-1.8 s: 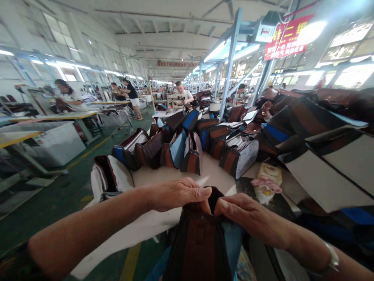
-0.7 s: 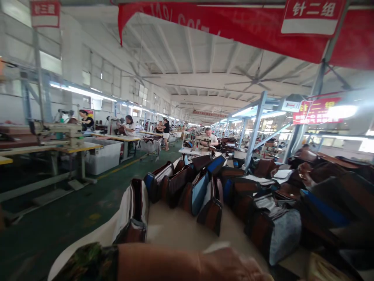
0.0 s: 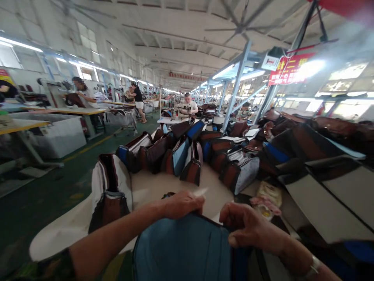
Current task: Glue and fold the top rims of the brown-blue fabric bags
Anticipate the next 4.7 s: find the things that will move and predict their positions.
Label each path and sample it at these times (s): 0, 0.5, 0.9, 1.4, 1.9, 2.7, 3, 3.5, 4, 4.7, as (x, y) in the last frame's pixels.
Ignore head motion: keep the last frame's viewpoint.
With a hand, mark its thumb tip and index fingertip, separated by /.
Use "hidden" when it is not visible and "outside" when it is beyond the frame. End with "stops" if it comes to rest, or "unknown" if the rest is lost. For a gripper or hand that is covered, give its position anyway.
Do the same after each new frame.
blue fabric bag with brown and royal-blue striped ends: (182, 248) (200, 256) (206, 256) (206, 251) (207, 254) (226, 264) (239, 261) (207, 256) (203, 254) (215, 259)
left hand: (208, 196)/(200, 216) (236, 257)/(223, 242) (234, 248)/(224, 241) (228, 242)/(222, 239) (219, 232)/(213, 236) (243, 253)/(229, 257) (242, 233)/(230, 235) (214, 238)/(205, 224) (201, 221)/(199, 224) (240, 246)/(217, 237)
right hand: (230, 246)/(224, 225) (239, 277)/(231, 230) (243, 272)/(235, 231) (232, 235)/(233, 233) (229, 233)/(231, 234) (246, 239)/(246, 250) (252, 236)/(251, 238) (227, 252)/(222, 241) (220, 243)/(219, 234) (233, 230)/(231, 224)

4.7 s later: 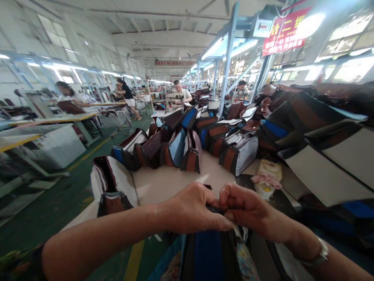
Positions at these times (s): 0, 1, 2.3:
blue fabric bag with brown and royal-blue striped ends: (209, 248) (203, 243) (204, 254)
left hand: (234, 232)/(212, 226) (209, 217)/(209, 223) (218, 212)/(201, 234)
right hand: (227, 217)/(226, 210) (221, 212)/(218, 216) (219, 219)/(230, 233)

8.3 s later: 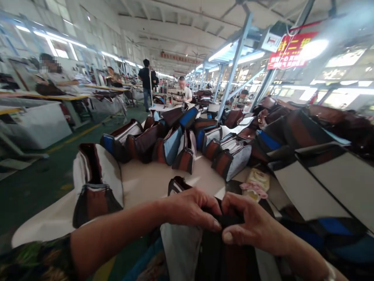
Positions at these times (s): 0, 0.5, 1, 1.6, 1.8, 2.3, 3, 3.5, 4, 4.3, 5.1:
grey-blue fabric bag with brown and teal striped ends: (205, 244) (214, 244) (214, 242) (213, 249) (213, 253) (243, 262) (206, 239) (195, 242) (198, 241) (197, 243) (194, 247)
left hand: (221, 233)/(220, 225) (233, 237)/(221, 225) (222, 224)/(227, 227) (232, 216)/(223, 231) (237, 237)/(225, 243) (235, 243)/(238, 250) (211, 216)/(206, 210) (219, 231)/(205, 223) (207, 218)/(201, 221) (202, 214)/(195, 218) (198, 215)/(199, 227)
right hand: (224, 235)/(230, 221) (232, 226)/(233, 228) (232, 223)/(236, 223) (242, 239)/(232, 238) (247, 250)/(234, 246) (256, 238)/(259, 245) (222, 238)/(224, 221) (220, 232)/(219, 220) (217, 216)/(218, 212) (215, 213)/(216, 215) (218, 214)/(211, 210)

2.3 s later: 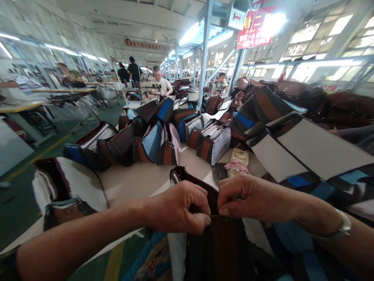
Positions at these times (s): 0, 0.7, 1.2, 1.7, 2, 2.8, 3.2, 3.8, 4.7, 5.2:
grey-blue fabric bag with brown and teal striped ends: (210, 238) (173, 229) (162, 235) (167, 233) (171, 233) (167, 238) (166, 235) (165, 237) (167, 237) (171, 236)
left hand: (204, 224)/(206, 229) (175, 206)/(174, 201) (182, 219)/(175, 213) (177, 208)/(171, 213) (175, 205)/(166, 212) (169, 207)/(173, 218) (169, 209)/(161, 217) (168, 210)/(161, 218) (182, 206)/(165, 216) (170, 212)/(155, 217)
right hand: (221, 214)/(225, 219) (188, 224)/(195, 206) (185, 218)/(188, 207) (183, 205)/(188, 200) (188, 201)/(188, 203) (190, 201)/(182, 199) (188, 197)/(185, 203) (183, 204)/(182, 208) (183, 203)/(194, 211) (181, 211)/(199, 214)

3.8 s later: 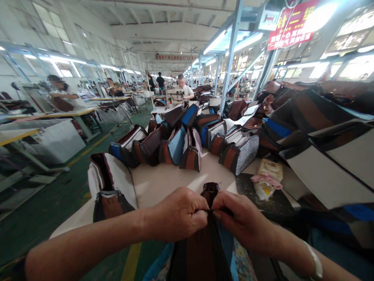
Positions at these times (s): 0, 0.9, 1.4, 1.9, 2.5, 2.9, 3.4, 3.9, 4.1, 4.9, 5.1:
grey-blue fabric bag with brown and teal striped ends: (202, 246) (205, 247) (211, 246) (204, 242) (232, 253) (201, 246) (195, 251) (225, 260) (226, 263) (238, 260) (238, 259)
left hand: (202, 217)/(197, 224) (220, 216)/(201, 222) (210, 221)/(192, 222) (196, 198)/(185, 206) (228, 202)/(219, 210) (193, 168)/(198, 192) (222, 232)/(221, 218) (225, 246)/(215, 232) (231, 245)/(223, 235) (231, 231)/(226, 228) (237, 234)/(227, 229)
right hand: (218, 213)/(217, 218) (219, 213)/(231, 224) (219, 222)/(237, 229) (231, 215)/(235, 217) (216, 208)/(222, 217) (252, 222)/(243, 216) (228, 241)/(234, 223) (226, 244)/(233, 225) (238, 254)/(236, 229) (241, 225)/(239, 227) (243, 225)/(240, 226)

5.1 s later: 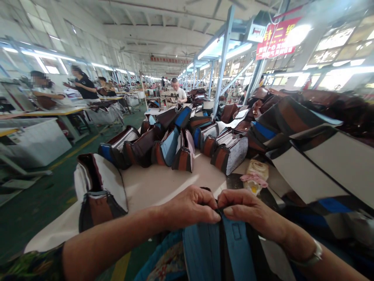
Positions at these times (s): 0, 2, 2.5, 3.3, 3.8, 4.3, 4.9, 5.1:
grey-blue fabric bag with brown and teal striped ends: (219, 246) (193, 237) (209, 245) (207, 241) (198, 244) (201, 242) (200, 242) (198, 242)
left hand: (220, 224)/(211, 220) (208, 225)/(210, 225) (224, 214)/(212, 228) (197, 203)/(197, 207) (196, 211)/(211, 216) (216, 221)/(211, 221) (208, 214)/(205, 219) (206, 213)/(203, 218)

